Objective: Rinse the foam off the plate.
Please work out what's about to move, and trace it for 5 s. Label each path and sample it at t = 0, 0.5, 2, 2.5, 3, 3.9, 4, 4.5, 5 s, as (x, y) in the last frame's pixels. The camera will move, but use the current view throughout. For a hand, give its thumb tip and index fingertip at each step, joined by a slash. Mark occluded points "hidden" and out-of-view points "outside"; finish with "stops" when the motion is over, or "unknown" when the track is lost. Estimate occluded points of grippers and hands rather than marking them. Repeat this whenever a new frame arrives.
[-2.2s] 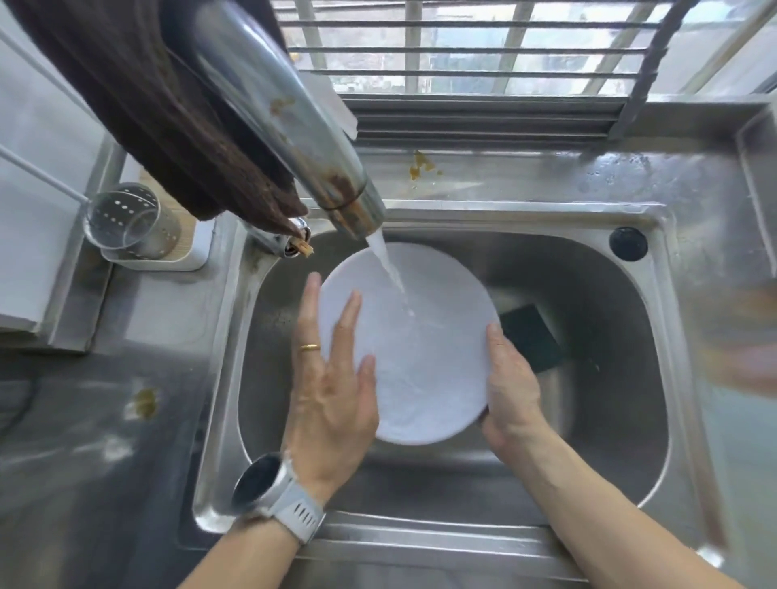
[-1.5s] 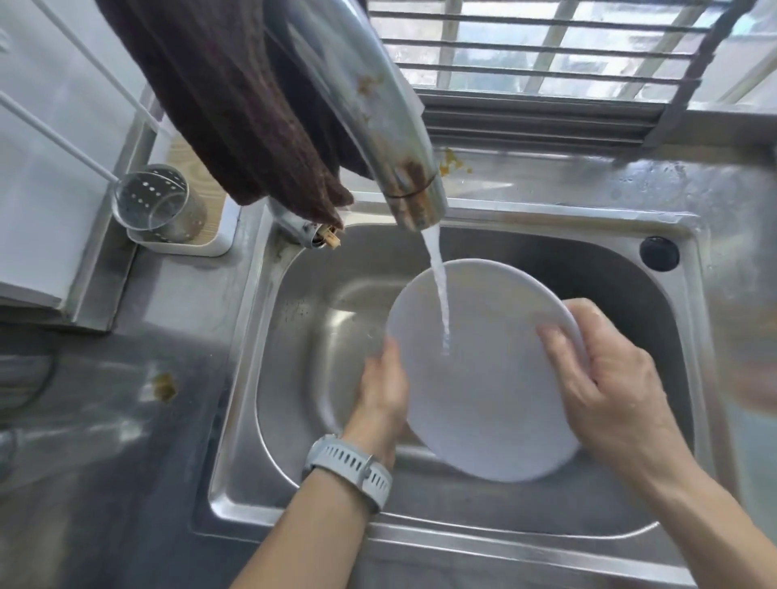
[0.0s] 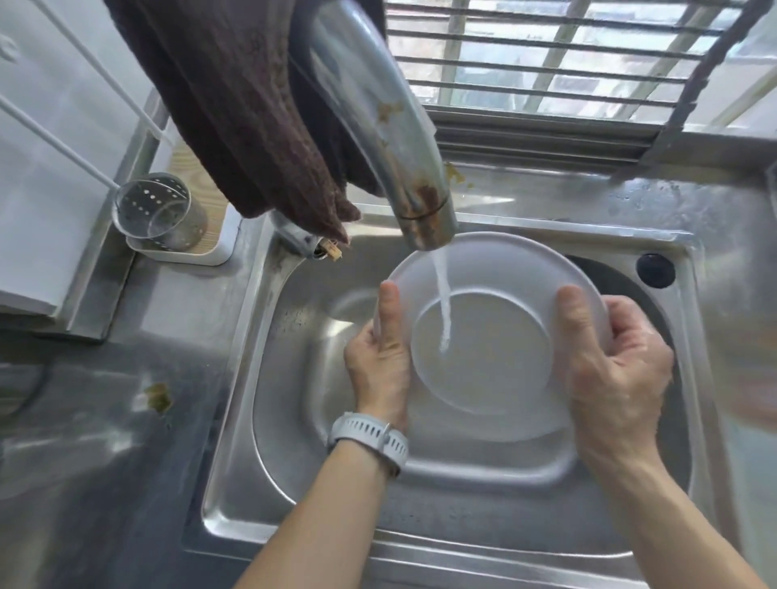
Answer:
white round plate: (488, 338) (436, 390) (371, 410) (463, 337) (433, 382) (482, 370) (491, 366) (444, 374) (450, 415)
left hand: (394, 282)/(417, 328) (385, 316)/(394, 329) (318, 331)/(319, 395) (383, 308)/(396, 316) (355, 357)/(389, 373) (399, 332)/(412, 345) (387, 323)/(402, 352) (354, 354)/(350, 347) (353, 394)/(344, 400)
right hand: (574, 287)/(567, 326) (471, 342)/(469, 366) (413, 360)/(407, 374) (545, 307)/(524, 334) (472, 360)/(464, 366) (573, 344)/(576, 313) (581, 349)/(580, 321) (533, 381)/(538, 375) (535, 401)/(551, 413)

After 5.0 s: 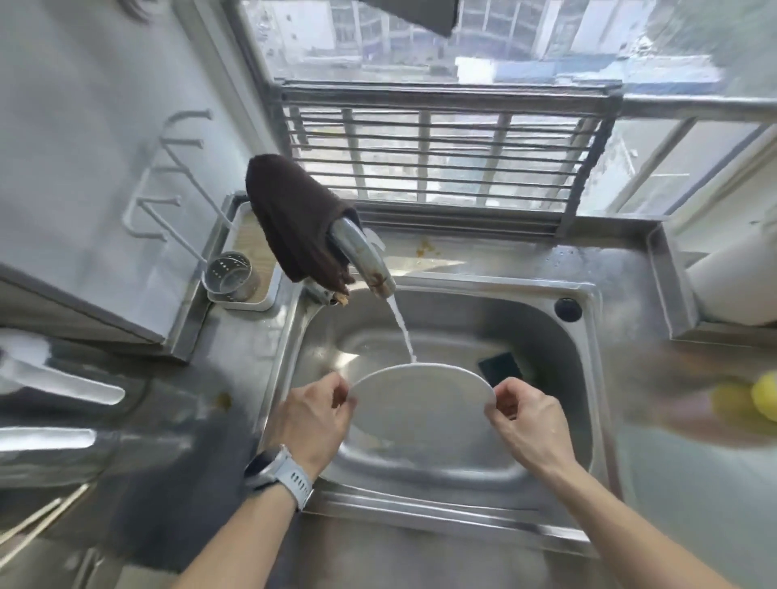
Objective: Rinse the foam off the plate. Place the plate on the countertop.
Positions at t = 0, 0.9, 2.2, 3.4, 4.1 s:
white round plate: (421, 410) (460, 409) (761, 524) (774, 522) (774, 522)
green scouring sponge: (499, 368) (499, 368) (499, 368) (503, 371) (508, 323)
left hand: (354, 395)/(348, 399) (358, 393)/(355, 405) (648, 470)/(635, 460) (449, 429)/(453, 423) (449, 429)/(456, 421)
right hand: (484, 403)/(493, 410) (567, 426)/(573, 437) outside (499, 383)/(519, 371) (524, 340)/(528, 311)

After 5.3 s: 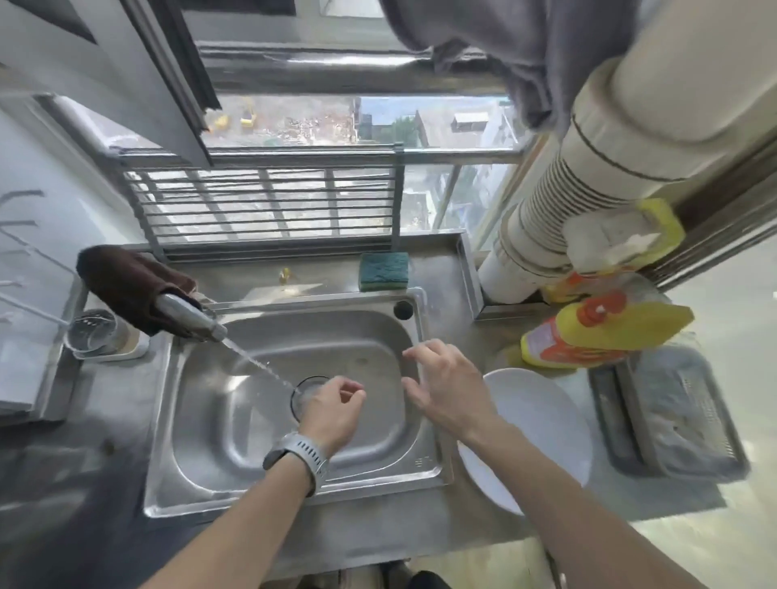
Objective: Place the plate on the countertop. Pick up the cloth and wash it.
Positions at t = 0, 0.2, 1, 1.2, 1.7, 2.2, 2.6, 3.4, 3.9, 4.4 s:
yellow dish soap bottle with red pump: (597, 333) (597, 333) (532, 321) (475, 275) (462, 244) stops
dark brown cloth: (131, 287) (131, 287) (131, 287) (131, 287) (131, 287) (131, 287) (137, 285) (265, 372) (274, 383) (266, 382)
left hand: (362, 390)/(365, 390) (504, 335)/(503, 331) (535, 304)/(525, 262) (474, 294)/(480, 263) (448, 277)/(454, 260) (222, 360)/(227, 353) (69, 301)/(101, 295) (230, 359)/(259, 375) (248, 376)/(274, 372) (252, 339)/(268, 343)
right hand: (404, 377)/(405, 355) (563, 331)/(563, 306) (598, 328)/(606, 310) (505, 288)/(518, 280) (471, 246)/(499, 236) (197, 255)/(213, 303) (144, 237)/(161, 243) (267, 348)/(274, 331) (276, 341)/(283, 361) (258, 343)/(249, 351)

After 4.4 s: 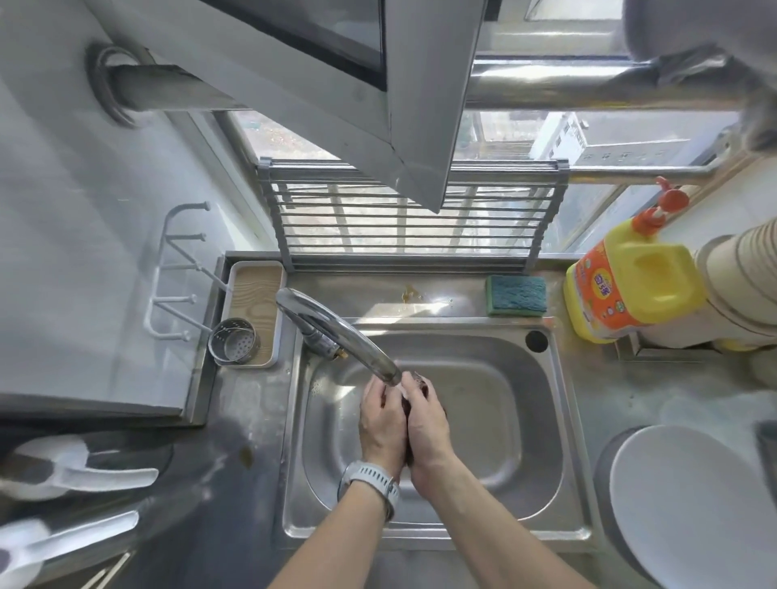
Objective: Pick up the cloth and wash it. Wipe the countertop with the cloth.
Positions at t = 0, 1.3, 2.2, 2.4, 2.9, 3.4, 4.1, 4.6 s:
white round plate: (697, 510) (697, 510) (697, 510) (697, 510) (697, 510) (697, 510) outside outside
dark brown cloth: (409, 419) (405, 450) (466, 437) (468, 426) (513, 426) (595, 411) (632, 389) (684, 438)
left hand: (396, 372)/(410, 376) (397, 392)/(413, 405) (459, 421)/(466, 427) (464, 426)/(471, 418) (504, 415)/(504, 400) (594, 402)/(596, 388) (645, 417)/(649, 377) (653, 439)/(661, 418)
right hand: (404, 377)/(391, 383) (408, 396)/(401, 413) (492, 413)/(470, 408) (489, 422)/(490, 407) (538, 415)/(545, 401) (688, 451)/(650, 406) outside outside

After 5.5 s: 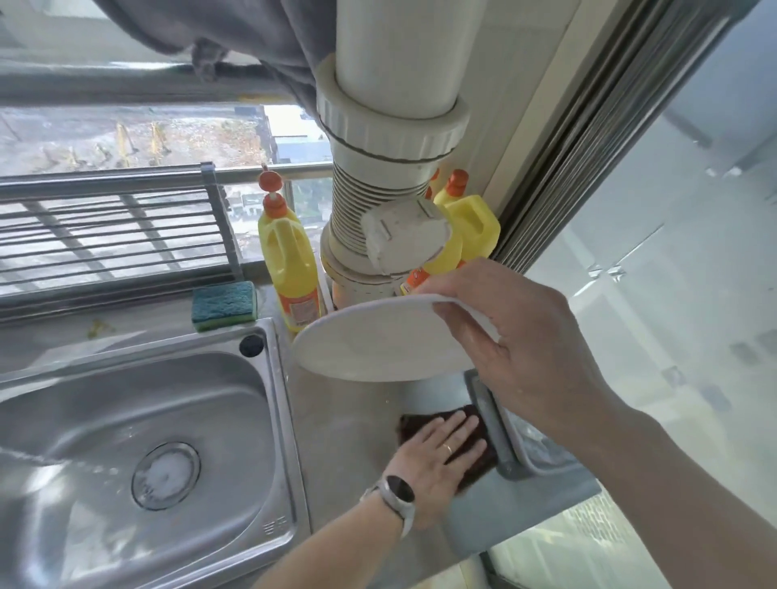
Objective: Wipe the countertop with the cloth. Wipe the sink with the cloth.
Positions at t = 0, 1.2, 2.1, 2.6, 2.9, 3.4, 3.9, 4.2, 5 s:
white round plate: (395, 339) (420, 369) (418, 396) (408, 390) (413, 382) stops
dark brown cloth: (452, 444) (379, 487) (391, 492) (369, 518) (353, 531) (281, 486) outside outside outside
left hand: (453, 483)/(465, 441) (372, 528)/(403, 484) (392, 533)/(409, 485) (364, 564)/(390, 517) (285, 530)/(309, 487) (95, 559)/(109, 545) outside outside outside
right hand: (448, 300)/(426, 290) (494, 345)/(459, 336) (468, 403)/(468, 395) (445, 413)/(451, 410) (354, 544)/(378, 495) (281, 507)/(287, 465) outside/(160, 587) outside outside

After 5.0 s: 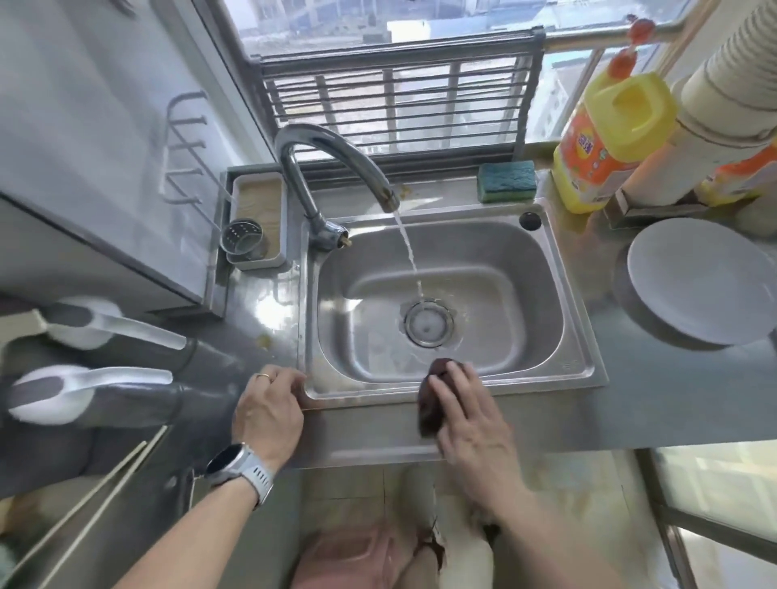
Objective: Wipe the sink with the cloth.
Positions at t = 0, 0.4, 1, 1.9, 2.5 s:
dark brown cloth: (437, 397) (301, 412) (248, 320) (265, 387) (334, 392)
left hand: (279, 400)/(300, 387) (236, 435)/(256, 415) (195, 439)/(216, 414) (211, 400)/(229, 378) (257, 374)/(271, 353)
right hand: (450, 423)/(441, 377) (304, 433)/(299, 394) (246, 348)/(252, 306) (281, 408)/(267, 375) (336, 416)/(337, 381)

